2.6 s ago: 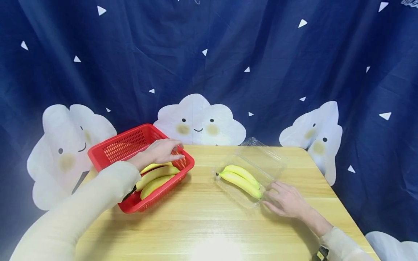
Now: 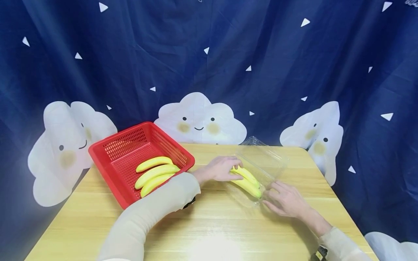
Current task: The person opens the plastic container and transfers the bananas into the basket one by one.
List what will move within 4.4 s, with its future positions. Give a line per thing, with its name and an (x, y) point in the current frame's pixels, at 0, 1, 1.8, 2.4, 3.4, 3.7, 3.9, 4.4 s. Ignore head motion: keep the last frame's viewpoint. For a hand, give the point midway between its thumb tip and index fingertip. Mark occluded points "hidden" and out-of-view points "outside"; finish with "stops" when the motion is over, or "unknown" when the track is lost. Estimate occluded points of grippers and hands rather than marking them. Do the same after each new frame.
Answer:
yellow banana with dark stem: (242, 183) (243, 183) (242, 181) (242, 182) (241, 180) (240, 178) (239, 175) (237, 169)
left hand: (241, 174) (245, 181) (244, 184) (242, 185) (241, 182) (240, 180) (239, 177) (237, 171)

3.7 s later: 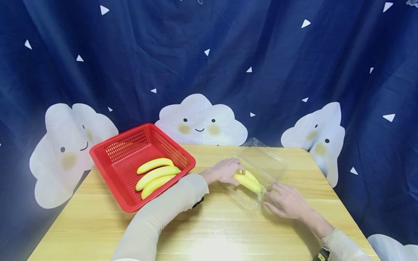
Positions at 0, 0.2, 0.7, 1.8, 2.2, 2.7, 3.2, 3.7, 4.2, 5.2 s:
yellow banana with dark stem: (241, 179) (240, 176) (238, 171) (224, 159) (217, 157) (205, 155) (190, 153) (179, 151) (172, 151) (162, 159)
left hand: (241, 181) (240, 178) (237, 173) (222, 161) (216, 160) (204, 157) (189, 154) (178, 152) (170, 153) (160, 161)

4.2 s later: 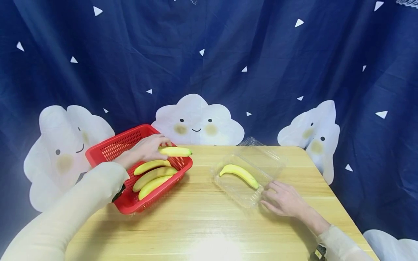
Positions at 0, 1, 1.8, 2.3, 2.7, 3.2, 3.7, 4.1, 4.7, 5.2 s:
yellow banana with dark stem: (168, 152) (158, 160) (158, 165) (158, 165) (155, 164) (146, 167) stops
left hand: (167, 153) (157, 162) (157, 166) (157, 166) (155, 165) (163, 156) (175, 150) (187, 150) (202, 153) (214, 159)

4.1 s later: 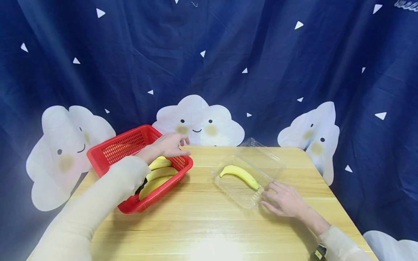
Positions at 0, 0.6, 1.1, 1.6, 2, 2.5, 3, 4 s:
left hand: (188, 150) (202, 154) (214, 160) (225, 164) (232, 168) (237, 173) (241, 175) (243, 179)

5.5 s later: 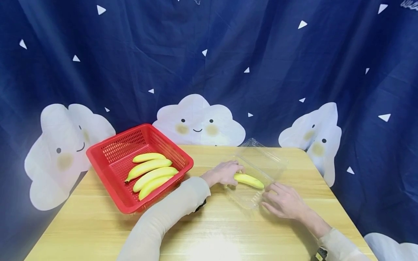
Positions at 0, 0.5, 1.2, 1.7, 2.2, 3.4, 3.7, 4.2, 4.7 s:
yellow banana with green tip: (244, 178) (244, 175) (240, 169) (232, 166) (225, 161) (198, 151) (187, 149) (172, 148) (161, 154)
left hand: (240, 180) (239, 177) (237, 171) (229, 167) (222, 163) (193, 153) (183, 152) (166, 151) (155, 157)

